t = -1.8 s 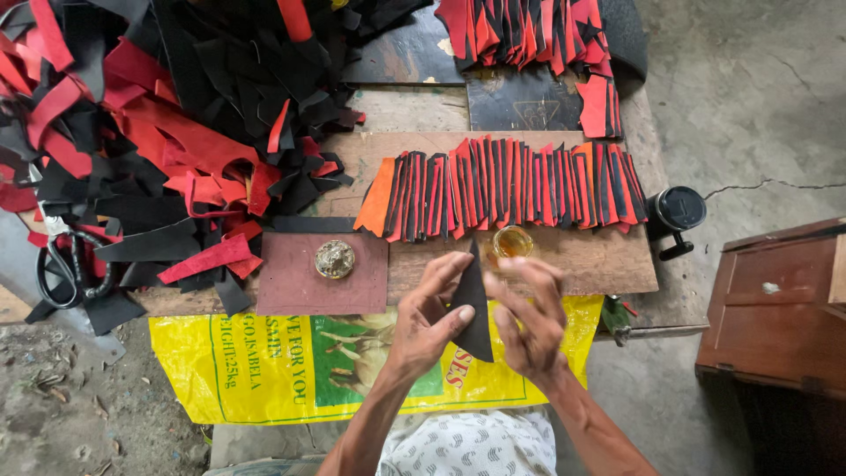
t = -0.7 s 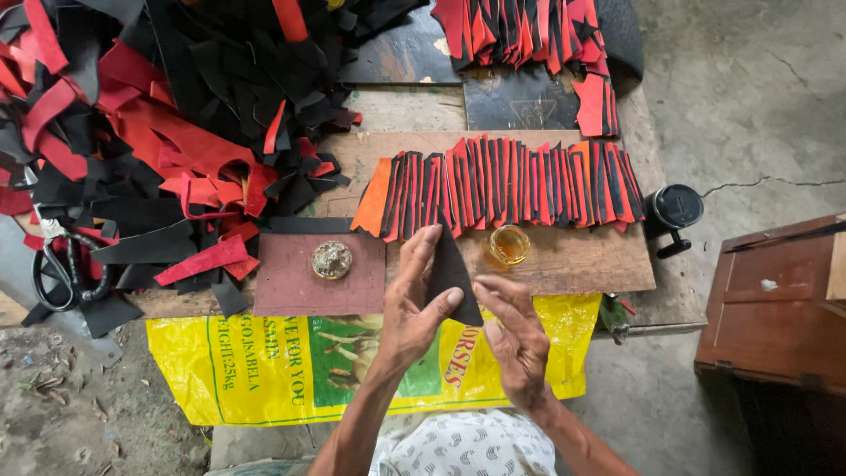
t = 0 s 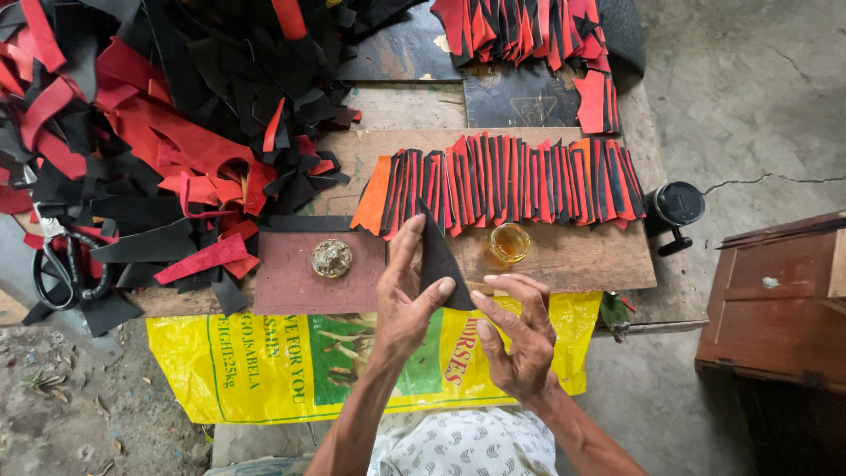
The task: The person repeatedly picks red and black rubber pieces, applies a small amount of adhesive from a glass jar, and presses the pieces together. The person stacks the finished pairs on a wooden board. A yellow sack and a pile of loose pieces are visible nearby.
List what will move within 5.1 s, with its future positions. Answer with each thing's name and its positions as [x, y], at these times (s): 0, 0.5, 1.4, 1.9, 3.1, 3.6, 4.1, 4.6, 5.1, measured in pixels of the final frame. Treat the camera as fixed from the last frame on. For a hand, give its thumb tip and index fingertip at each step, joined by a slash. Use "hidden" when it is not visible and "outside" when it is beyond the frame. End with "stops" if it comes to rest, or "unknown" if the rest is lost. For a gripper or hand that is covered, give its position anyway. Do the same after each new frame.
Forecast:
black tapered rubber piece: [440, 264] [434, 258] [449, 276] [469, 289] [581, 119] [593, 122] [589, 112] stops
dark red rubber piece: [448, 19] [448, 19] [448, 19] [448, 19] [448, 19] [448, 19] [448, 19] [448, 19] [417, 40]
left hand: [456, 283]/[420, 220] [450, 276]/[411, 216] [446, 293]/[441, 231] [464, 308]/[473, 249] [574, 128]/[583, 97] [585, 131]/[598, 104] [499, 44]/[502, 39] [475, 76]/[481, 46] [392, 25]/[402, 21]
right hand: [478, 318]/[475, 294] [474, 321]/[474, 295] [512, 312]/[493, 285] [509, 277]/[505, 226] [589, 242]/[593, 217] [581, 250]/[586, 226] [582, 256]/[590, 232] [570, 250]/[579, 226] [554, 263]/[532, 234]

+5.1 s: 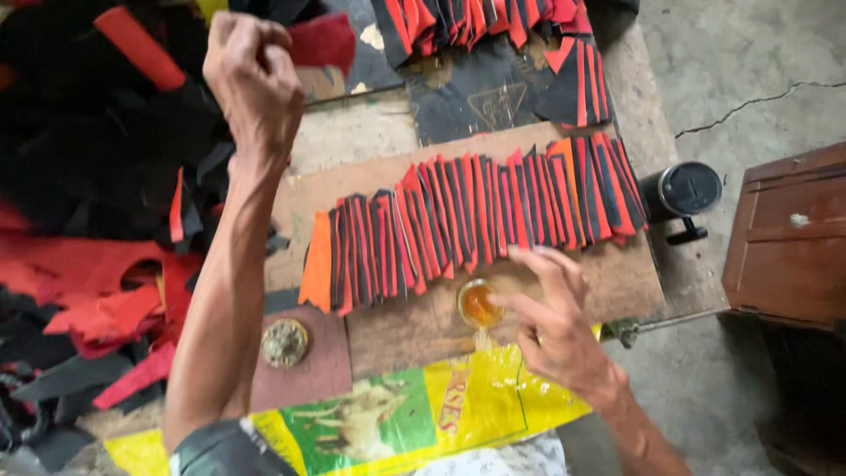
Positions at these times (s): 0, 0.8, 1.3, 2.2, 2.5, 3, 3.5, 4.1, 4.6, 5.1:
dark red rubber piece: [320, 42] [381, 390] [419, 412] [443, 426] [442, 428] [438, 420] [428, 400] [425, 392] [420, 396] [411, 385]
left hand: [268, 45]/[280, 39] [375, 394]/[365, 355] [419, 430]/[415, 368] [443, 449]/[439, 367] [442, 449]/[438, 365] [438, 440]/[432, 354] [430, 428]/[409, 342] [429, 411]/[400, 342] [428, 404]/[398, 336] [424, 409]/[379, 329]
right hand: [530, 326]/[499, 299] [519, 338]/[492, 329] [519, 342]/[488, 330] [462, 393]/[457, 359] [457, 411]/[455, 361] [455, 427]/[449, 385] [469, 449]/[447, 426] [458, 439]/[441, 401] [453, 448]/[438, 408] [447, 455]/[439, 417]

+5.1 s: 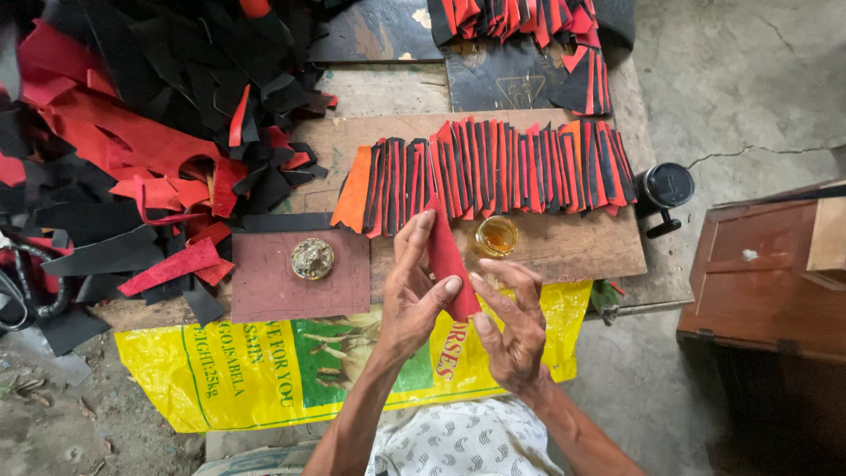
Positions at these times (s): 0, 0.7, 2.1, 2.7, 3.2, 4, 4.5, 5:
dark red rubber piece: [448, 262] [442, 260] [432, 250] [444, 257] [428, 249] [480, 282] [549, 81] [578, 95]
left hand: [459, 280]/[426, 214] [458, 285]/[417, 212] [454, 276]/[406, 204] [465, 283]/[415, 209] [451, 272]/[398, 204] [466, 302]/[486, 246] [537, 96]/[547, 63] [569, 113]/[575, 82]
right hand: [477, 315]/[473, 284] [474, 309]/[477, 289] [478, 318]/[473, 284] [472, 307]/[468, 265] [472, 320]/[476, 290] [528, 250]/[521, 215] [595, 218]/[602, 188] [580, 225]/[586, 200]

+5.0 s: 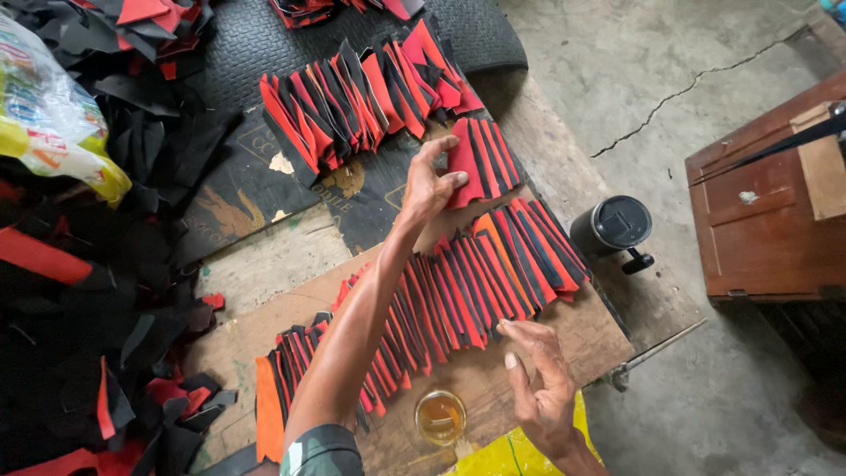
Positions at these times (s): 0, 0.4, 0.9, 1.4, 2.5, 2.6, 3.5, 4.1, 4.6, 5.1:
dark red rubber piece: [461, 165] [465, 159] [441, 175] stops
narrow black rubber strip: [290, 148] [290, 148] [290, 148] [277, 135] [254, 448] outside outside outside outside outside
left hand: [464, 178]/[456, 140] [465, 183]/[463, 151] [290, 160]/[282, 156] [312, 152]/[284, 160] outside/[246, 450] outside outside outside outside outside
right hand: [512, 355]/[506, 326] [507, 354]/[502, 326] [502, 359]/[497, 325] [490, 368]/[480, 340] [471, 434]/[419, 424] [469, 435]/[421, 422] [473, 443]/[425, 429] [468, 446]/[437, 452] [469, 447]/[435, 448] [470, 469]/[441, 458]

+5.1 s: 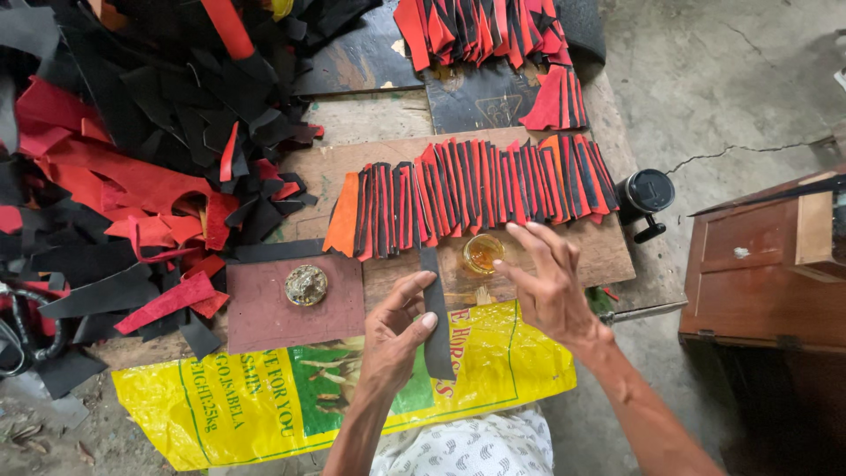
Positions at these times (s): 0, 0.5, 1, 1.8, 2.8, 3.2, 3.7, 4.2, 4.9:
narrow black rubber strip: [435, 313] [462, 321] [466, 323] [454, 306] [446, 276] [435, 270] [434, 265] [429, 264] [452, 304]
left hand: [436, 320]/[431, 279] [462, 328]/[456, 268] [470, 331]/[462, 269] [455, 313]/[441, 253] [453, 309]/[436, 252] [452, 302]/[426, 240] [454, 303]/[417, 235] [452, 298]/[410, 233] [448, 317]/[443, 262]
right hand: [518, 278]/[499, 264] [501, 294]/[497, 263] [486, 293]/[477, 256] [487, 312]/[466, 292] [484, 309]/[465, 286] [498, 309]/[478, 300] [484, 319]/[462, 292] [486, 319]/[466, 299] [498, 292]/[482, 258]

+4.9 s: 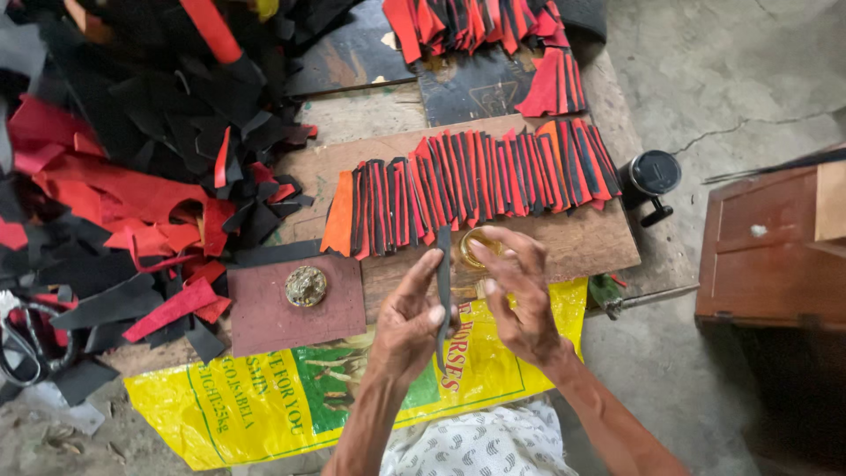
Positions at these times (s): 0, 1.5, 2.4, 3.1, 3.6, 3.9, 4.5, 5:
narrow black rubber strip: [444, 297] [525, 81] [561, 88] [543, 82] stops
bright red pointed rubber piece: [402, 28] [402, 28] [402, 28] [402, 28] [268, 62] [343, 288] [400, 348] [424, 347]
left hand: [442, 310]/[437, 254] [515, 101]/[525, 54] [542, 99]/[560, 62] [420, 56]/[420, 50] [229, 22]/outside [316, 239]/[320, 234] [384, 300]/[385, 287] [420, 315]/[415, 284]
right hand: [493, 283]/[475, 249] [569, 240]/[558, 213] [559, 232]/[554, 212] [541, 273]/[521, 246] [514, 262]/[486, 246] [511, 271]/[486, 258] [516, 272]/[483, 258] [517, 273]/[492, 263]

